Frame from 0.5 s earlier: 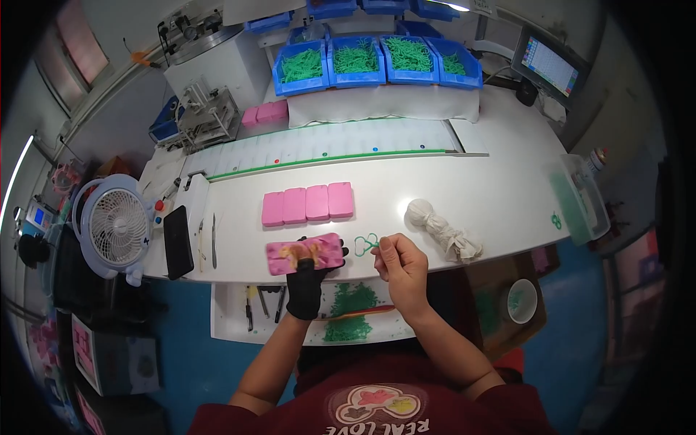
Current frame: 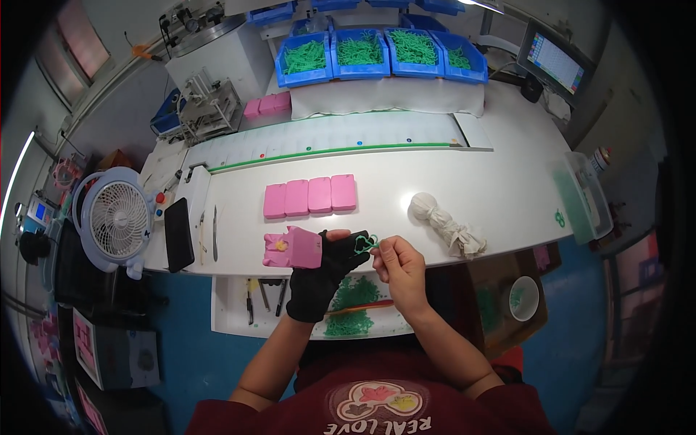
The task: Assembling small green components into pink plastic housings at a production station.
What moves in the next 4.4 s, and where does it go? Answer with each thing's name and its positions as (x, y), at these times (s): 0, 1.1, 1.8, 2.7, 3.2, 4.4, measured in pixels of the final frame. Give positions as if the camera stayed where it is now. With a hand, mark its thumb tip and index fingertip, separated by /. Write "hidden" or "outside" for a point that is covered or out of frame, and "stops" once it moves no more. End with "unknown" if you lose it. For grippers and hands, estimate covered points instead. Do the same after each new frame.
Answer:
pink silicone mold with yellow insert: (294, 249) (292, 259) (290, 261) stops
small green looped piece: (365, 244) (361, 257) (352, 260) (354, 262) stops
left hand: (310, 242)/(345, 233) (309, 251)/(346, 243) (315, 253)/(336, 246) (320, 253)/(338, 249) (328, 256)/(338, 249) (307, 255)/(337, 250)
right hand: (383, 240)/(373, 255) (376, 251)/(367, 262) (366, 260)/(369, 262) (369, 258)/(362, 267) (370, 258)/(362, 269) (372, 260)/(366, 258)

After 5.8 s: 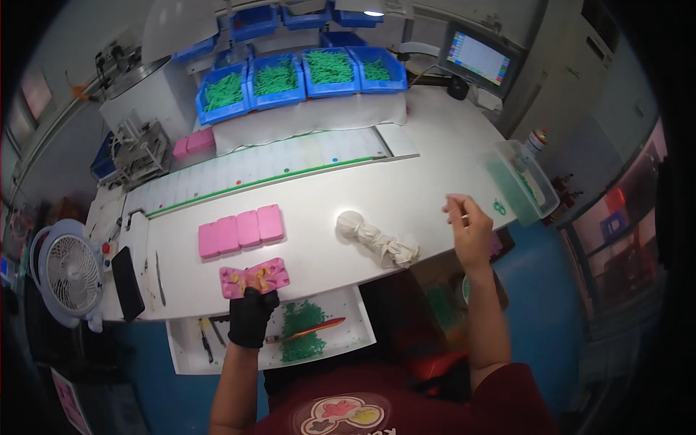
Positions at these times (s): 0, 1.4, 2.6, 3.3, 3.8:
pink silicone mold with yellow insert: (254, 277) (269, 273) (278, 292) (278, 300) (278, 300)
left hand: (252, 276)/(262, 282) (261, 276)/(264, 266) (284, 283)/(279, 281) (287, 292)/(277, 288) (282, 295)/(274, 286)
right hand: (449, 204)/(449, 200) (368, 249)/(363, 231) (297, 283)/(294, 279) (300, 288)/(290, 283) (295, 293)/(291, 282)

